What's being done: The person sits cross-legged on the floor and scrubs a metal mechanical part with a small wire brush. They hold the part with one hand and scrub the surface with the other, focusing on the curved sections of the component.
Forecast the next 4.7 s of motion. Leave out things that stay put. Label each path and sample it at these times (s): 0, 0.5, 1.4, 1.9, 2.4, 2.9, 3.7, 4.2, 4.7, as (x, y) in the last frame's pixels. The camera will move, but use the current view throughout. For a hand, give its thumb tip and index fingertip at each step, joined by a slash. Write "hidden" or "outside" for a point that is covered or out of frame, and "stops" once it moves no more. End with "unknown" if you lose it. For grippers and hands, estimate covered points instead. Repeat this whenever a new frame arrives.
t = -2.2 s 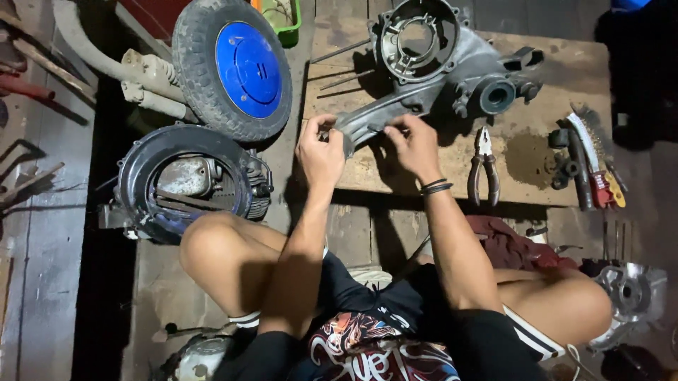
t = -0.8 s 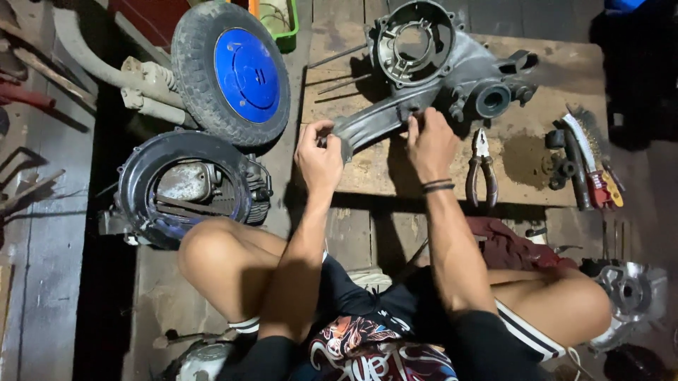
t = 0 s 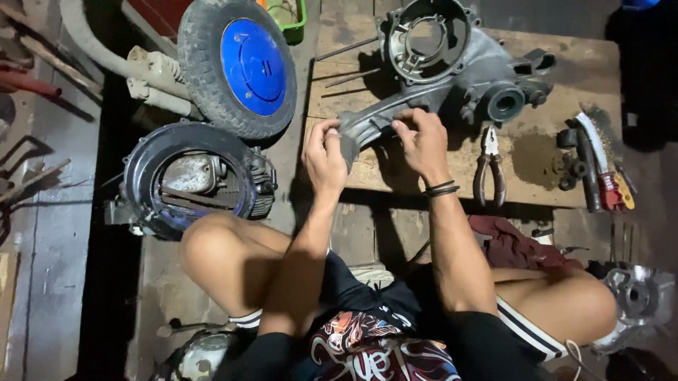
gray metal engine crankcase: (456, 78) (452, 82) (454, 95) (455, 105) (457, 112) (455, 117) (454, 124) stops
small scrubbing tool: (390, 122) (379, 121) (367, 143) (370, 150) (372, 154) (370, 159) (361, 176) stops
left hand: (333, 133)/(339, 124) (322, 135)/(331, 128) (340, 163)/(329, 146) (340, 174)/(331, 155) (341, 182)/(333, 164) (341, 186)/(334, 167) (342, 192)/(332, 171) stops
right hand: (392, 123)/(398, 116) (386, 123)/(388, 119) (372, 145)/(378, 144) (374, 152)/(381, 152) (378, 159)/(382, 158) (375, 163)/(382, 160) (365, 184)/(374, 183) (368, 183)/(369, 181) (372, 184)/(373, 186)

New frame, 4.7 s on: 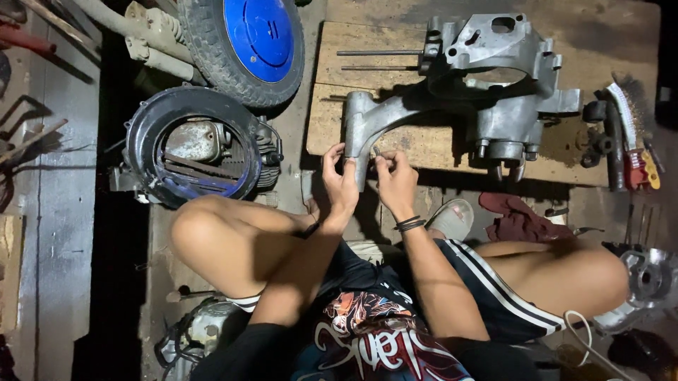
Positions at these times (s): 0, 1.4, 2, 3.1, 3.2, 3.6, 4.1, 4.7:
right hand: (384, 157)/(384, 159) (371, 157)/(379, 162) (369, 160)/(377, 163) (365, 161)/(373, 159) (365, 165)/(373, 168) (375, 159)/(381, 152) (373, 152)/(376, 151) (375, 149)/(378, 150)

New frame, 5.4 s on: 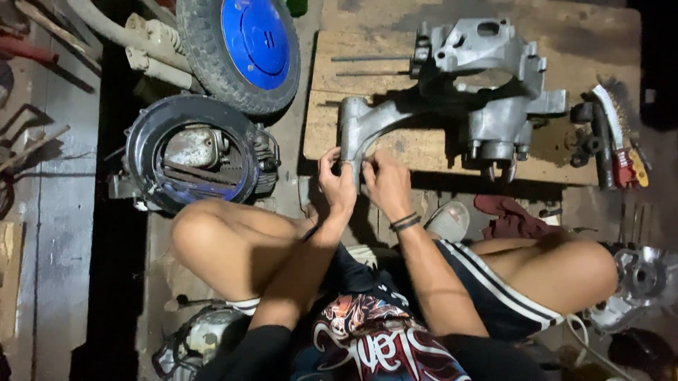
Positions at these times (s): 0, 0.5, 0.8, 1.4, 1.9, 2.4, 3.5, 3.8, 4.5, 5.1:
small scrubbing tool: (367, 158) (373, 143) (372, 149) (367, 154) (369, 149) (362, 159) hidden hidden hidden hidden
right hand: (368, 163)/(370, 165) (375, 144)/(377, 143) (373, 149)/(376, 147) (369, 157)/(372, 157) (369, 152)/(374, 152) (361, 163)/(365, 162) (363, 160)/(369, 162) (358, 166)/(366, 167) (363, 162)/(368, 163) (356, 167)/(364, 168)

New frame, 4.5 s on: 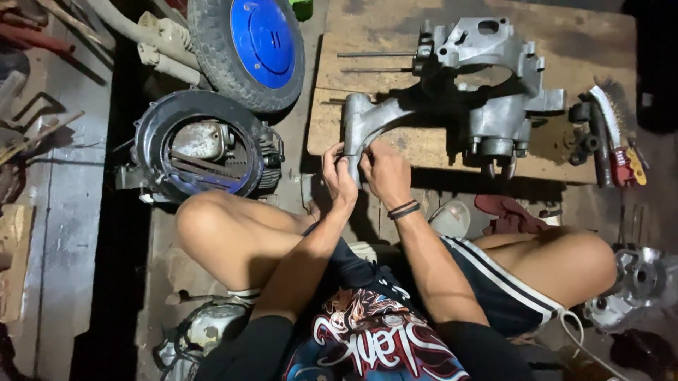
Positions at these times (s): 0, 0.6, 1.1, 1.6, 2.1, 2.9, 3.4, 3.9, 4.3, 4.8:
small scrubbing tool: hidden hidden hidden (371, 150) (367, 164) (366, 164) (369, 156) (370, 155) (368, 162) (375, 144)
right hand: (366, 156)/(370, 157) (358, 161)/(367, 162) (362, 162)/(369, 164) (371, 151)/(375, 154) (371, 155)/(372, 163) (371, 155)/(370, 158) (374, 147)/(373, 149) (378, 149)/(376, 152) (371, 151)/(372, 157) (378, 141)/(376, 144)

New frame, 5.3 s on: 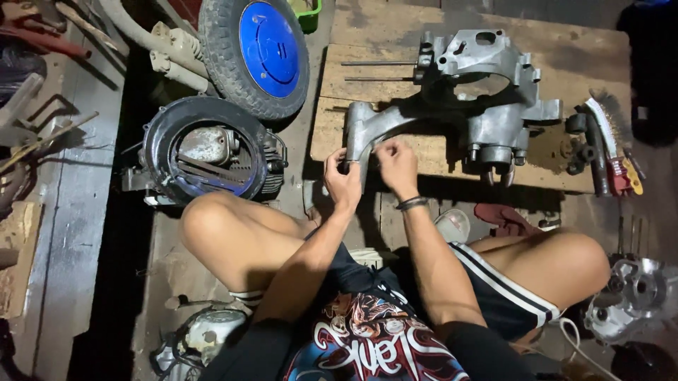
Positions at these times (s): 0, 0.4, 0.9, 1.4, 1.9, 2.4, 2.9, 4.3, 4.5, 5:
small scrubbing tool: (376, 150) (376, 151) (375, 150) (378, 143) (374, 147) (373, 149) (374, 146) (371, 156) (369, 164) (369, 167)
right hand: (377, 147)/(380, 149) (375, 147)/(379, 148) (376, 150)/(378, 151) (381, 144)/(383, 145) (375, 152)/(377, 151) (377, 152)/(376, 150) (375, 149)/(378, 149) (372, 150)/(372, 157) (370, 156)/(371, 162) (373, 160)/(372, 163)

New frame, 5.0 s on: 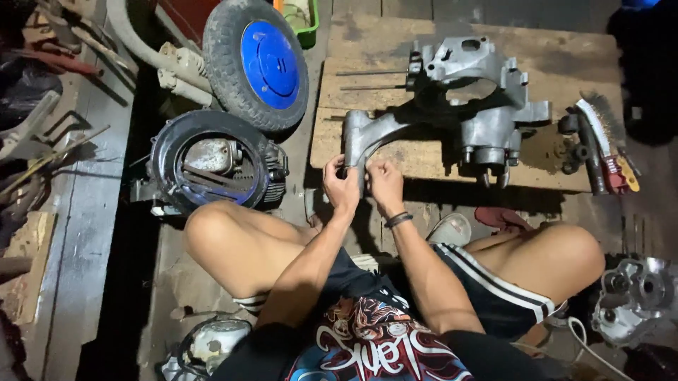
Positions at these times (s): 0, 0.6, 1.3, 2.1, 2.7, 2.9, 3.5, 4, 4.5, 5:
small scrubbing tool: (368, 173) (366, 175) (375, 152) (369, 158) (366, 161) (365, 160) (363, 165) (368, 165) (372, 165) (367, 162)
right hand: (371, 166)/(370, 168) (370, 163)/(370, 170) (377, 152)/(380, 153) (370, 159)/(373, 159) (363, 163)/(369, 162) (364, 162)/(367, 162) (363, 170)/(369, 171) (362, 170)/(367, 170) (375, 166)/(380, 160) (367, 166)/(369, 160)

